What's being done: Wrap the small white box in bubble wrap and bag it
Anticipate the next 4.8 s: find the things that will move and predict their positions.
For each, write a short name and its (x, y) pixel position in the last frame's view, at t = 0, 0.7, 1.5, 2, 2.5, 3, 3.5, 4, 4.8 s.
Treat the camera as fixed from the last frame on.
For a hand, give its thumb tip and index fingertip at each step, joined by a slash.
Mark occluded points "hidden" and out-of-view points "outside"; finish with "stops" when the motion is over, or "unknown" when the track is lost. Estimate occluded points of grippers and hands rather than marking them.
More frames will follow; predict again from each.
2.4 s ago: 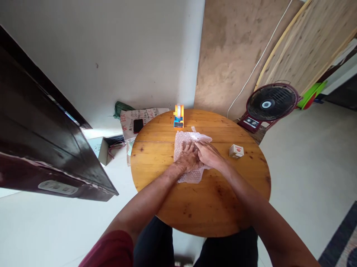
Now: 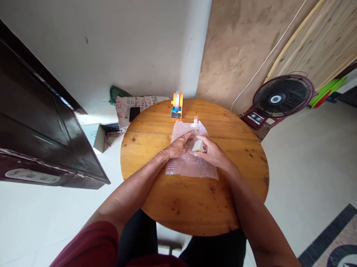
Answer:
pink bubble wrap sheet: (191, 151) (190, 152) (191, 152) (190, 151) (192, 151) (189, 152) (191, 151) (193, 145) (196, 144)
left hand: (186, 148)/(196, 132) (192, 147)/(198, 133) (187, 146)/(198, 135) (185, 147)/(198, 136) (193, 152)/(199, 140) (194, 153)/(198, 145) (195, 156)/(197, 145) (190, 161)/(191, 161) (197, 147)/(191, 148)
right hand: (197, 153)/(196, 136) (197, 154)/(192, 139) (197, 154)/(193, 140) (197, 154)/(192, 140) (206, 148)/(201, 135) (205, 160)/(205, 159) (208, 150)/(201, 138) (206, 145)/(200, 137) (205, 148)/(204, 150)

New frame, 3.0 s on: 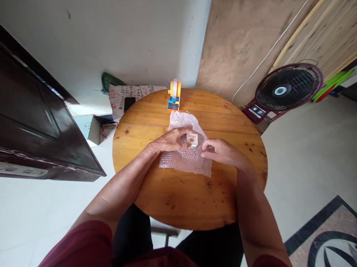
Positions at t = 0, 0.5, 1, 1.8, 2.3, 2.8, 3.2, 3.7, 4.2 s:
small white box with red logo: (192, 140) (195, 143) (195, 143) (195, 143) (195, 143) (195, 143) (192, 144) (189, 145) (186, 145)
pink bubble wrap sheet: (186, 145) (188, 145) (191, 138) (193, 137) (192, 138) (191, 137) (190, 136) (188, 135) (184, 138)
left hand: (191, 146)/(196, 138) (192, 150)/(195, 138) (187, 155)/(188, 155) (195, 140)/(188, 142) (197, 143)/(187, 141) (195, 141)/(187, 141) (189, 141)/(186, 141) (188, 141)/(185, 139) (173, 139)/(165, 135)
right hand: (203, 154)/(203, 153) (206, 143)/(199, 130) (205, 138)/(199, 130) (203, 141)/(203, 144) (203, 143)/(204, 146) (200, 142)/(195, 135) (194, 142)/(192, 145) (192, 149)/(191, 145) (192, 149)/(191, 146)

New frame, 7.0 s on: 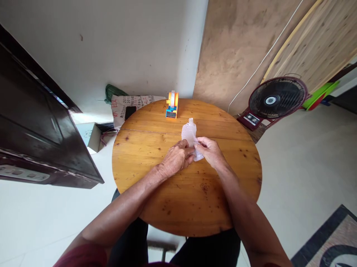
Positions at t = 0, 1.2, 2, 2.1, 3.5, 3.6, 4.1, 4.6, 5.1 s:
pink bubble wrap sheet: (192, 142) (189, 141) (189, 140) (189, 140) (189, 141) (189, 141) (189, 141) (190, 144) (189, 155)
left hand: (192, 157)/(194, 155) (190, 152)/(189, 148) (188, 152)/(189, 146) (188, 152)/(189, 146) (189, 153)/(192, 145) (189, 153)/(191, 145) (189, 153)/(191, 147) (189, 153)/(191, 150) (188, 152)/(189, 156)
right hand: (193, 145)/(192, 142) (197, 146)/(191, 136) (193, 145)/(188, 145) (193, 145)/(188, 146) (192, 159)/(188, 152) (192, 159)/(188, 152) (192, 156)/(187, 149) (189, 158)/(188, 151) (189, 167)/(191, 160)

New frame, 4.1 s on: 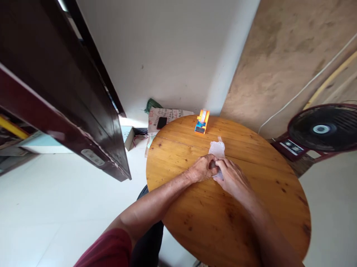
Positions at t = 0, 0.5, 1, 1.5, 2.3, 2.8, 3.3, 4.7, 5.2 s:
pink bubble wrap sheet: (217, 159) (217, 162) (216, 173) (216, 171) (212, 173) (212, 171) (212, 169) (216, 166) (218, 165)
left hand: (216, 171)/(218, 165) (216, 171)/(218, 168) (215, 170)/(216, 174) (215, 163)/(212, 172) (208, 164)/(205, 165) (211, 162)/(208, 158) (214, 160)/(211, 160) (222, 163)/(217, 156) (224, 167)/(223, 159)
right hand: (217, 175)/(214, 167) (216, 176)/(215, 168) (216, 186)/(218, 179) (216, 182)/(216, 178) (218, 187)/(211, 177) (215, 184)/(207, 172) (215, 183)/(209, 171) (217, 168)/(217, 158) (221, 163)/(219, 157)

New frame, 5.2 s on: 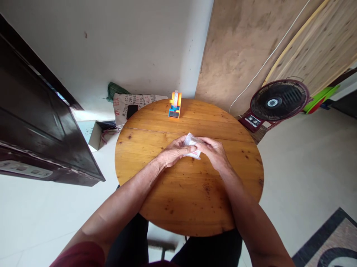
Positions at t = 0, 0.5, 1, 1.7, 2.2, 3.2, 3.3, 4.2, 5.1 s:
small white box with red logo: (193, 148) (194, 149) (192, 149) (189, 148) (186, 145) (188, 144) (188, 144) (191, 144) (191, 149)
left hand: (197, 149)/(197, 140) (199, 152)/(198, 141) (198, 153)/(196, 141) (192, 142)/(192, 138) (188, 137)/(190, 135) (191, 142)/(191, 133) (192, 144)/(191, 133) (190, 138)/(188, 135) (189, 151)/(197, 148)
right hand: (195, 145)/(193, 140) (204, 140)/(201, 139) (202, 142)/(197, 145) (197, 146)/(189, 142) (197, 152)/(191, 149) (190, 149)/(190, 137) (190, 149)/(189, 138) (191, 152)/(192, 137) (190, 156)/(189, 143)

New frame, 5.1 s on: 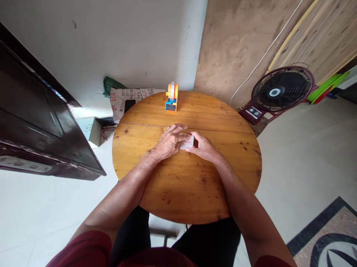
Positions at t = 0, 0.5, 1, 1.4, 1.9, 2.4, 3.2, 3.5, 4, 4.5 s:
left hand: (185, 143)/(193, 140) (179, 140)/(191, 137) (179, 140)/(190, 135) (181, 140)/(183, 126) (182, 140)/(184, 128) stops
right hand: (187, 149)/(186, 136) (188, 149)/(186, 136) (188, 148)/(185, 136) (189, 149)/(188, 129) (189, 145)/(185, 140) (189, 148)/(186, 136) (188, 149)/(184, 140) (189, 147)/(187, 135) (195, 136)/(192, 137) (189, 140)/(187, 140)

